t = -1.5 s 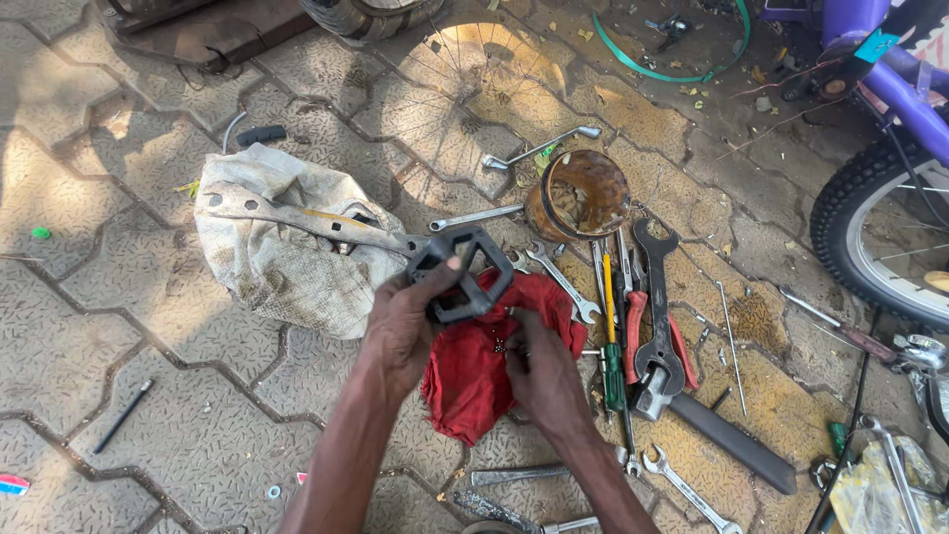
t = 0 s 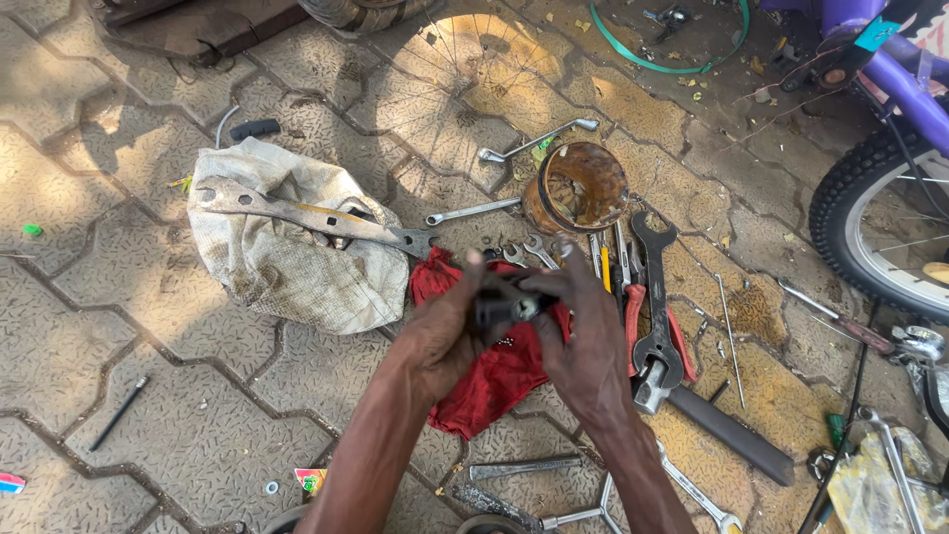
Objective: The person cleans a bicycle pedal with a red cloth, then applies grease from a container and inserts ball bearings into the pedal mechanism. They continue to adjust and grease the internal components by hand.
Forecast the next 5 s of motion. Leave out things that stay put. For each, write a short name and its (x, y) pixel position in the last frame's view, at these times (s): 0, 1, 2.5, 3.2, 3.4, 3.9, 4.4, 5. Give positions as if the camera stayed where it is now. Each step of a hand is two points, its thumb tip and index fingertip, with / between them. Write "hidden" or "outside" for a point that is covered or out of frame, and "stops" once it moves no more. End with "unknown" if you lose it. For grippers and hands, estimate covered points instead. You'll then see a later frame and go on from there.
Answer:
black bicycle pedal: (509, 303) (455, 286) (471, 297) (456, 288) (453, 298) (469, 302) (478, 301) (482, 300)
left hand: (475, 258)/(504, 288) (479, 324)/(429, 242) (488, 309)/(443, 254) (489, 322)/(425, 245) (480, 326)/(424, 251) (493, 340)/(443, 254) (493, 333)/(455, 251) (491, 346)/(460, 254)
right hand: (527, 308)/(569, 233) (511, 353)/(525, 299) (484, 347)/(490, 305) (491, 367)/(508, 311) (498, 361)/(518, 312) (525, 334)/(555, 297) (500, 323)/(533, 283) (510, 346)/(504, 300)

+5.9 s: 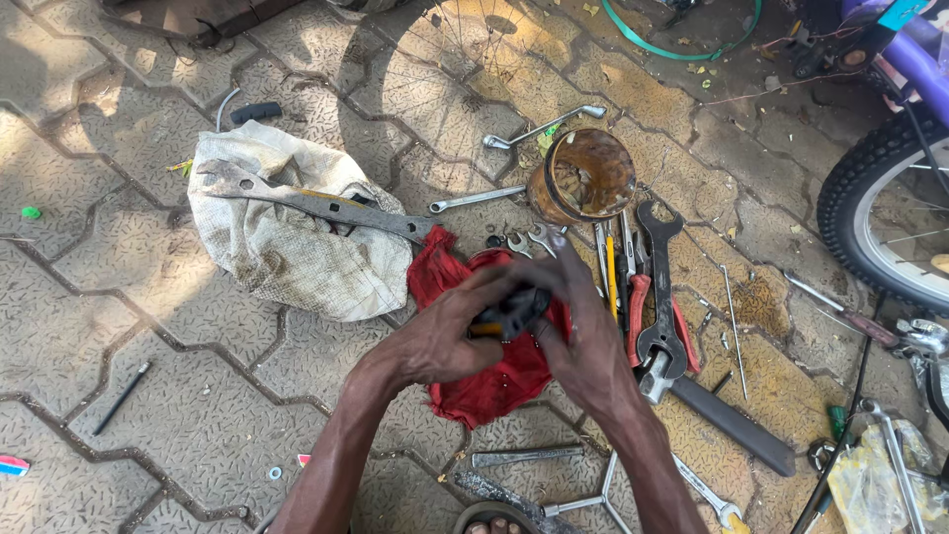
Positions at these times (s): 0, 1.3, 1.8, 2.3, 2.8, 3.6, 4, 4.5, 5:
black bicycle pedal: (509, 309) (485, 300) (494, 302) (494, 297) (482, 290) (463, 284) (455, 272) (464, 298) (485, 309)
left hand: (490, 356)/(520, 275) (498, 321)/(501, 281) (490, 312)/(508, 270) (485, 310)/(506, 264) (492, 300)/(490, 260) (479, 295)/(463, 272) (477, 290)/(464, 273) (479, 313)/(474, 286) (499, 318)/(499, 287)
right hand: (528, 319)/(557, 228) (535, 325)/(559, 296) (516, 310)/(535, 269) (524, 332)/(569, 292) (557, 314)/(601, 287) (572, 345)/(608, 300) (517, 344)/(526, 298) (538, 332)/(557, 299) (518, 311)/(539, 273)

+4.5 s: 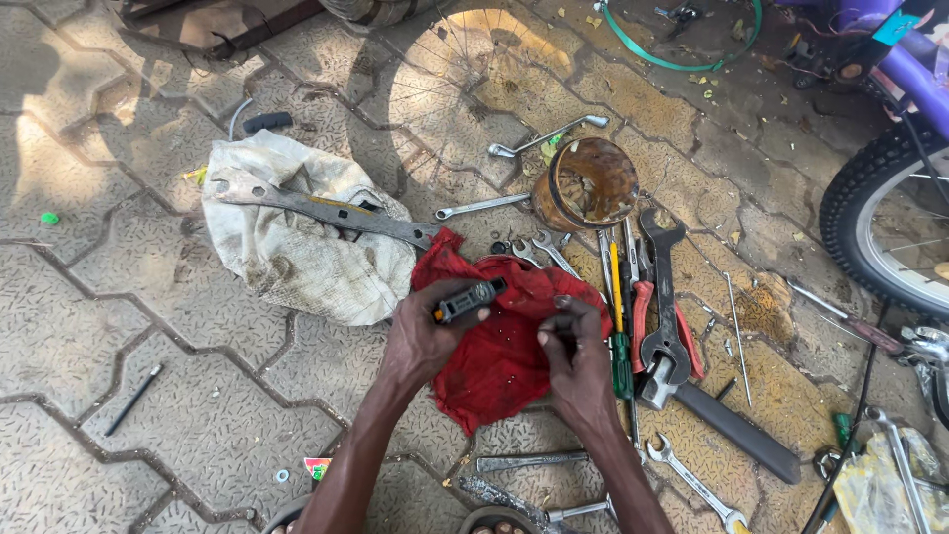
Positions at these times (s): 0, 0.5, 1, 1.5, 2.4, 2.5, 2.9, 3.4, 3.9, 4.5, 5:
black bicycle pedal: (470, 300) (491, 310) (497, 313) (510, 306) (470, 274) (471, 274) (473, 277) (476, 279) (501, 293) stops
left hand: (485, 315)/(480, 288) (505, 319)/(505, 289) (500, 333)/(509, 307) (519, 336)/(511, 270) (504, 314)/(441, 232) (505, 312)/(439, 234) (509, 315)/(441, 234) (507, 316)/(447, 236) (518, 334)/(484, 243) (510, 345)/(501, 253) (512, 339)/(497, 250)
right hand: (543, 334)/(562, 302) (523, 312)/(544, 275) (543, 342)/(550, 312) (531, 324)/(560, 262) (523, 345)/(529, 295) (525, 344)/(532, 291) (519, 347)/(517, 293) (551, 348)/(543, 302) (542, 306)/(574, 264) (526, 324)/(523, 284) (551, 342)/(561, 297)

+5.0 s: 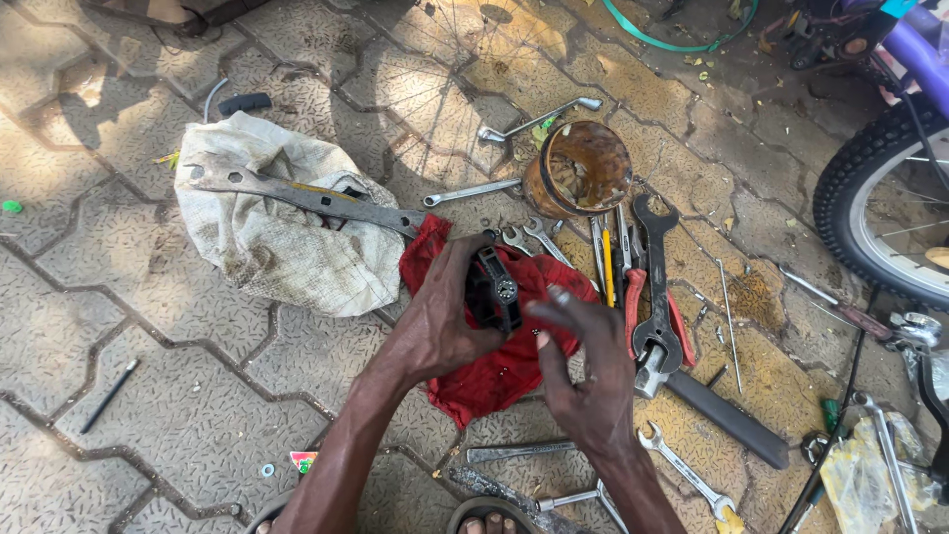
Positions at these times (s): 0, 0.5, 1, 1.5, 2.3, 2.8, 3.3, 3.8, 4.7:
black bicycle pedal: (495, 289) (497, 285) (496, 284) (490, 279) (488, 285) (498, 297) (496, 301) (499, 294) (501, 308)
left hand: (505, 333)/(489, 242) (503, 332)/(493, 240) (505, 328)/(489, 236) (488, 322)/(470, 226) (499, 307)/(500, 266) (507, 315)/(523, 269) (505, 317)/(523, 272) (508, 314)/(524, 270) (484, 320)/(528, 283)
right hand: (545, 337)/(555, 291) (538, 337)/(514, 301) (532, 332)/(516, 303) (548, 340)/(528, 306) (551, 342)/(551, 309) (534, 313)/(554, 276) (520, 313)/(537, 271) (534, 314)/(560, 274) (532, 316)/(548, 272)

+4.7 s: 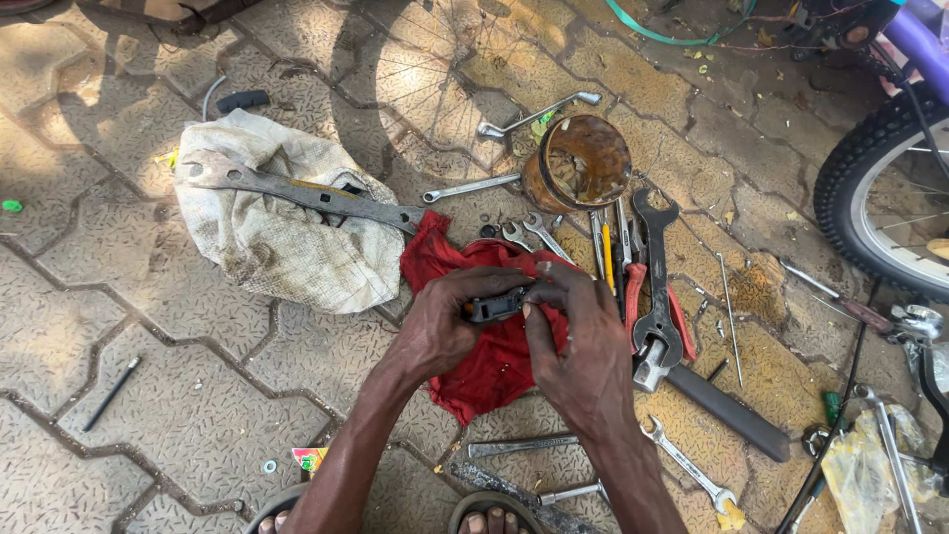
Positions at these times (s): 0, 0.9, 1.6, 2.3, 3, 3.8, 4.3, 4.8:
black bicycle pedal: (500, 304) (483, 280) (500, 273) (526, 256) (433, 246) (443, 256) (491, 276) (496, 273)
left hand: (482, 316)/(527, 279) (463, 260)/(489, 258) (475, 262)/(494, 257) (488, 227)/(518, 259) (481, 270)/(428, 241) (482, 292)/(428, 248) (515, 319)/(450, 222) (524, 324)/(470, 225)
right hand: (531, 311)/(547, 267) (554, 321)/(576, 289) (525, 319)/(528, 276) (540, 290)/(596, 198) (538, 338)/(553, 280) (549, 340)/(548, 299) (543, 308)/(577, 263) (515, 310)/(528, 263)

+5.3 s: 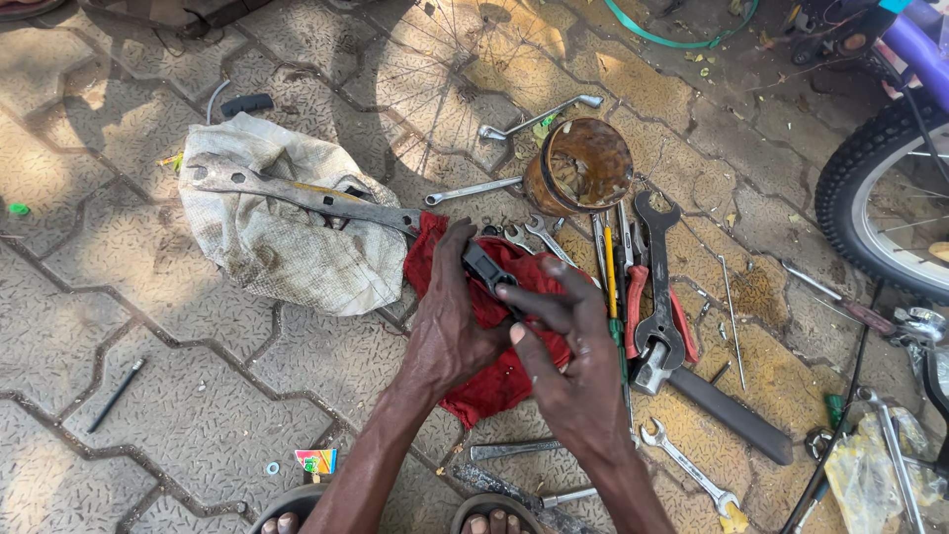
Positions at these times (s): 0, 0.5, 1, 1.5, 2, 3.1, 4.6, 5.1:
black bicycle pedal: (492, 277) (498, 282) (501, 278) (504, 285) (507, 286) (504, 283) (468, 241) (479, 247)
left hand: (518, 326)/(467, 224) (517, 329)/(473, 223) (511, 337)/(483, 223) (509, 337)/(491, 225) (507, 339)/(493, 227) (519, 333)/(487, 225) (483, 274)/(464, 267) (497, 296)/(486, 281)
right hand: (520, 336)/(551, 268) (541, 323)/(539, 260) (549, 338)/(544, 266) (551, 334)/(565, 260) (548, 340)/(545, 270) (544, 332)/(542, 259) (563, 360)/(571, 306) (578, 354)/(595, 305)

